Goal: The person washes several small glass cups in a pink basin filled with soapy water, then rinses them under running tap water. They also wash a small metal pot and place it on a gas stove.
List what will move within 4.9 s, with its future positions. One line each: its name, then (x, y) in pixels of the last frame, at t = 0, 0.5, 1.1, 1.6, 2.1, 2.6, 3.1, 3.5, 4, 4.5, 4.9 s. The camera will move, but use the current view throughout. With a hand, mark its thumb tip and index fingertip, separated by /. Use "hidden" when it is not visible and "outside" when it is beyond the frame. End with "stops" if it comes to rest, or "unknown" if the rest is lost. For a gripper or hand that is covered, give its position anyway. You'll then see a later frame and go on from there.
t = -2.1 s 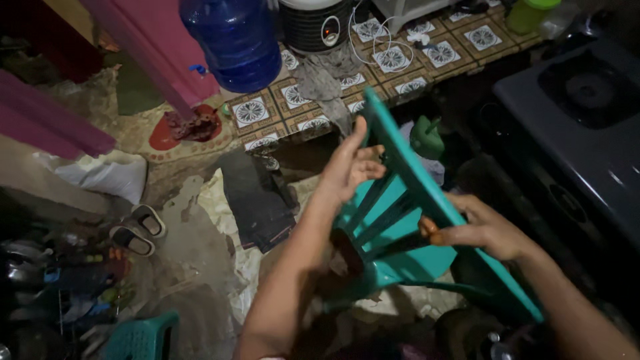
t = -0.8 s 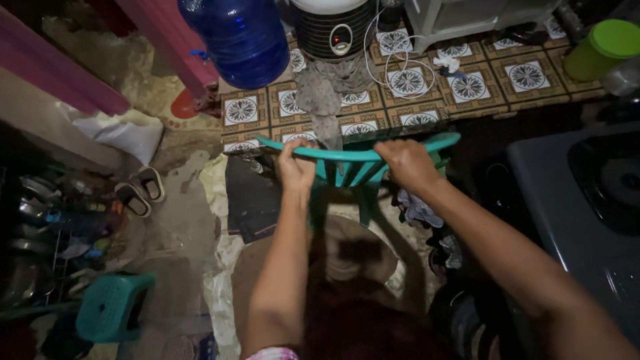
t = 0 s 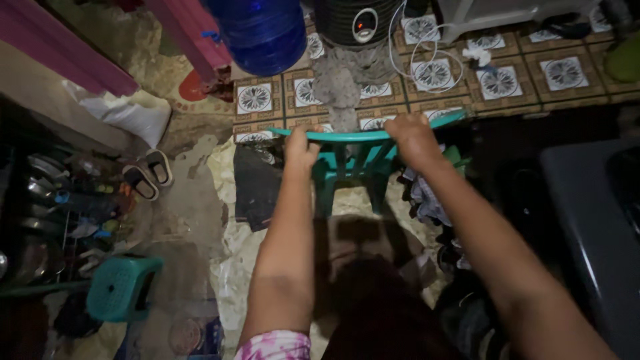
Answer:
teal plastic chair: (358, 150) (359, 152) (366, 156) (371, 149) (355, 147) (351, 144) (356, 139) (379, 128) (354, 147) (360, 144) (361, 130)
left hand: (311, 127)/(310, 123) (314, 132)/(316, 130) (324, 134)/(325, 135) (330, 131)/(333, 135) (332, 131)/(335, 138) (329, 129)/(333, 137) (336, 144)/(327, 146) (349, 135)/(335, 146) (339, 141)/(328, 144) (343, 141)/(332, 145) (352, 139)/(339, 147)
right hand: (396, 135)/(389, 132) (400, 146)/(393, 145) (415, 172)/(417, 147) (425, 238)/(430, 217) (339, 168)/(354, 135) (351, 175)/(348, 130) (354, 175)/(348, 129) (345, 165)/(353, 128) (375, 161)/(365, 130) (371, 161)/(368, 141) (373, 136)/(378, 118)

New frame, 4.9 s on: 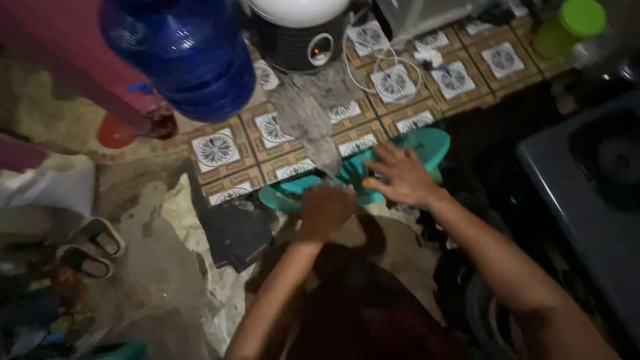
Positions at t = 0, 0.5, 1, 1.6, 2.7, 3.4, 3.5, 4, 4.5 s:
left hand: (351, 193)/(337, 201) (360, 192)/(345, 159) (359, 192)/(342, 164) (370, 189)/(357, 162) (235, 256)/(219, 219) (175, 268)/(147, 226) (169, 266)/(142, 224) (164, 255)/(144, 220) outside
right hand: (371, 186)/(370, 163) (369, 186)/(376, 152) (367, 186)/(374, 152) (383, 180)/(387, 148) (252, 214)/(267, 178) (186, 237)/(193, 201) (180, 236)/(187, 200) (182, 237)/(186, 204) (9, 280)/outside

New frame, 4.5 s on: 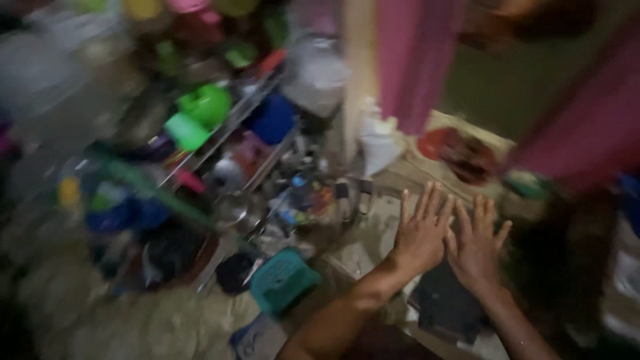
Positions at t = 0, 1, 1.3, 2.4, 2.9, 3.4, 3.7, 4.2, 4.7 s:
small steel saucepan with pink handle: (236, 210) (234, 229) (217, 221) (170, 319) outside outside outside outside outside
left hand: (445, 231)/(448, 195) (219, 193)/(209, 193) (213, 210)/(207, 215) (201, 333)/(190, 335) outside outside outside outside outside
right hand: (446, 231)/(459, 201) (240, 218)/(243, 210) (222, 230)/(218, 219) (181, 306)/(184, 311) outside outside outside outside outside

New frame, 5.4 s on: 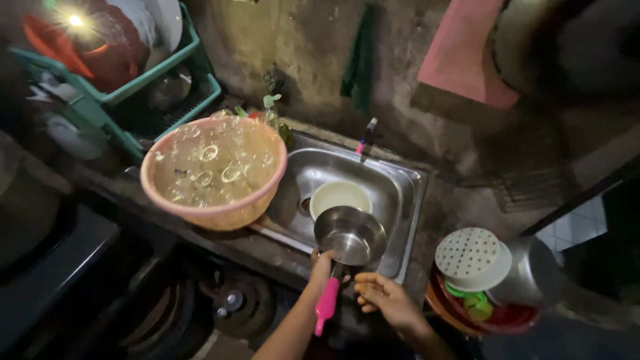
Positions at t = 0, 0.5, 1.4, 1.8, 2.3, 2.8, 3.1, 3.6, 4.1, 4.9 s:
small steel saucepan with pink handle: (350, 236) (348, 203) (357, 181) (354, 182) (354, 183) (357, 186) (361, 187) (359, 191) (349, 179) (372, 176)
black tap handle: (367, 139) (367, 139) (367, 139) (367, 139) (367, 139) (375, 143) (378, 138) stops
left hand: (338, 254)/(325, 247) (343, 209)/(334, 204) (346, 194)/(341, 188) (345, 193)/(341, 190) (344, 194)/(341, 190) (346, 191)/(340, 191) (345, 190)/(340, 191) (337, 188)/(334, 190) (337, 199)/(328, 188) (349, 176)/(359, 180)
right hand: (364, 290)/(357, 281) (364, 194)/(372, 184) (378, 169)/(376, 166) (364, 168)/(368, 168) (358, 169)/(365, 167) (380, 153)/(384, 153) (387, 143)/(390, 142) (347, 207)/(347, 208) (362, 190)/(365, 182) (378, 225)/(390, 209)

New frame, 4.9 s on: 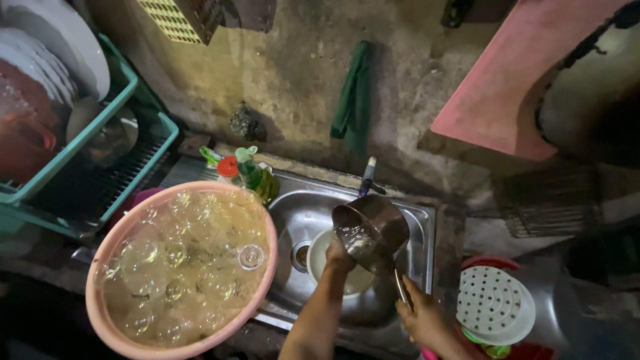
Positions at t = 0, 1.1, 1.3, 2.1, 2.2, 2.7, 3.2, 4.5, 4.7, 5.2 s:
small steel saucepan with pink handle: (371, 234) (344, 243) (348, 241) (339, 241) (339, 239) (347, 235) stops
black tap handle: (376, 188) (374, 197) (373, 196) (375, 198) (373, 199) (370, 202) stops
left hand: (344, 233)/(352, 231) (355, 249)/(354, 245) (355, 246)/(351, 241) (353, 274)/(348, 269) (354, 273)/(349, 269) (361, 271)/(356, 267) (362, 271)/(356, 268) (358, 271)/(355, 273) (356, 277)/(352, 276) (358, 277)/(351, 277)
right hand: (398, 303)/(404, 277) (373, 205)/(378, 195) (372, 201)/(377, 200) (380, 202)/(381, 202) (381, 204)/(380, 205) (371, 206)/(372, 209) (367, 204)/(369, 205) (366, 244)/(367, 244) (372, 225)/(386, 216) (369, 207)/(367, 203)

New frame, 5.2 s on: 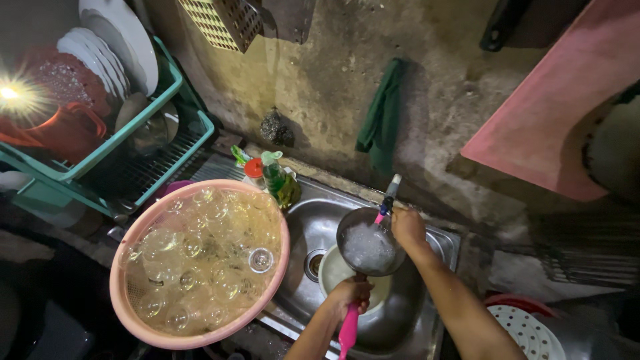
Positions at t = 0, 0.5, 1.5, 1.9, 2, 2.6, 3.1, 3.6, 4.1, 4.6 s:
small steel saucepan with pink handle: (371, 241) (371, 243) (369, 245) (367, 244) (367, 243) (371, 255) (370, 271) (370, 302) outside outside
black tap handle: (391, 209) (391, 209) (391, 210) (390, 209) (390, 208) (402, 205) (416, 197) (416, 197) hidden hidden
left hand: (373, 285)/(365, 283) (371, 287)/(365, 284) (367, 290)/(361, 286) (365, 289)/(361, 285) (364, 288)/(360, 285) (365, 300)/(361, 295) (356, 325)/(354, 320) outside outside outside
right hand: (393, 214)/(392, 209) (391, 216)/(393, 214) (391, 216)/(392, 214) (391, 216)/(391, 213) (391, 216)/(391, 215) (411, 207)/(413, 203) (398, 253)/(398, 246) (398, 269)/(395, 260) (318, 315)/(312, 304) outside

